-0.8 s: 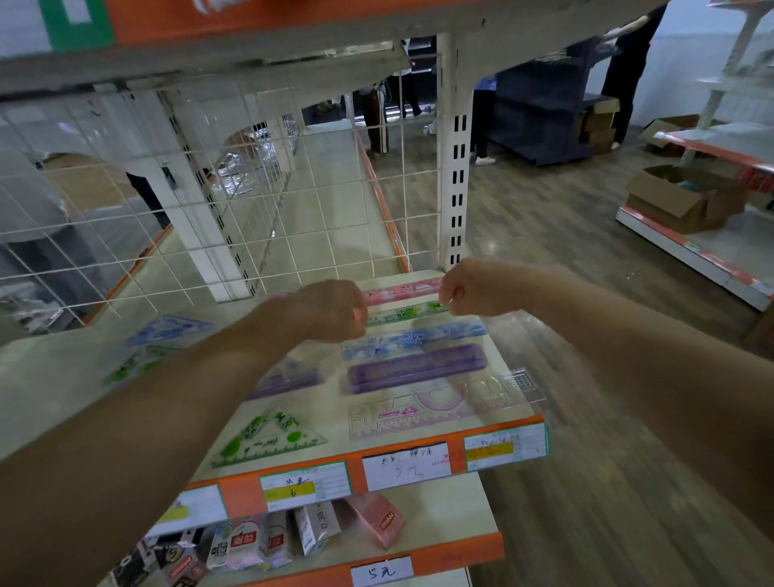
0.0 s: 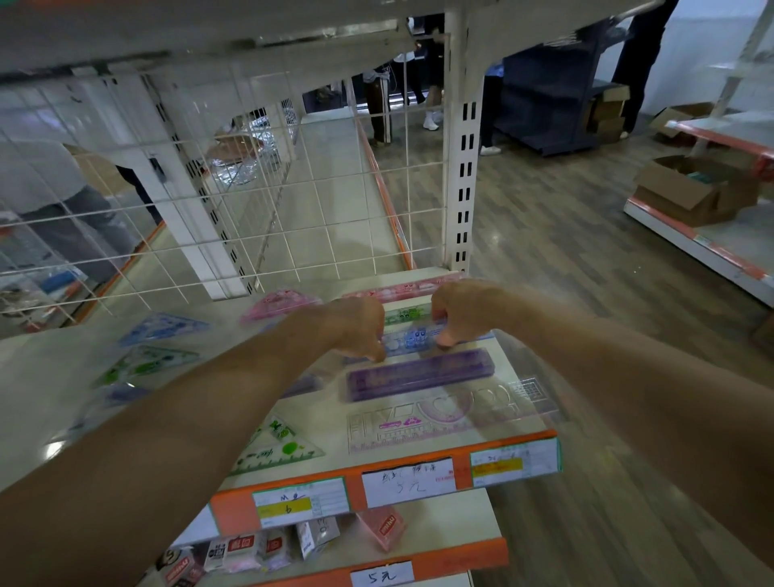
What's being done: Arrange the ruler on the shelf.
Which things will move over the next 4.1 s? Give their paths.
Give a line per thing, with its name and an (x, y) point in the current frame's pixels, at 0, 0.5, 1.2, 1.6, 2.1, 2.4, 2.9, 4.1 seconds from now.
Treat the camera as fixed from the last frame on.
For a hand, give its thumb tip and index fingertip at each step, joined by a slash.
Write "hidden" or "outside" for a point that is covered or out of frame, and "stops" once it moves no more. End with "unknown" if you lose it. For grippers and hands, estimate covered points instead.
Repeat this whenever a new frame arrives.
left hand: (386, 355)/(379, 334) (390, 351)/(393, 328) (352, 333)/(350, 319) (348, 338)/(355, 336) (367, 349)/(371, 326) (367, 345)/(367, 332) (361, 347)/(364, 336) (395, 430)/(402, 435)
right hand: (434, 336)/(441, 325) (468, 335)/(479, 332) (466, 313)/(457, 316) (460, 316)/(446, 319) (463, 319)/(454, 313) (463, 316)/(455, 312) (450, 326)/(437, 322) (546, 406)/(558, 424)

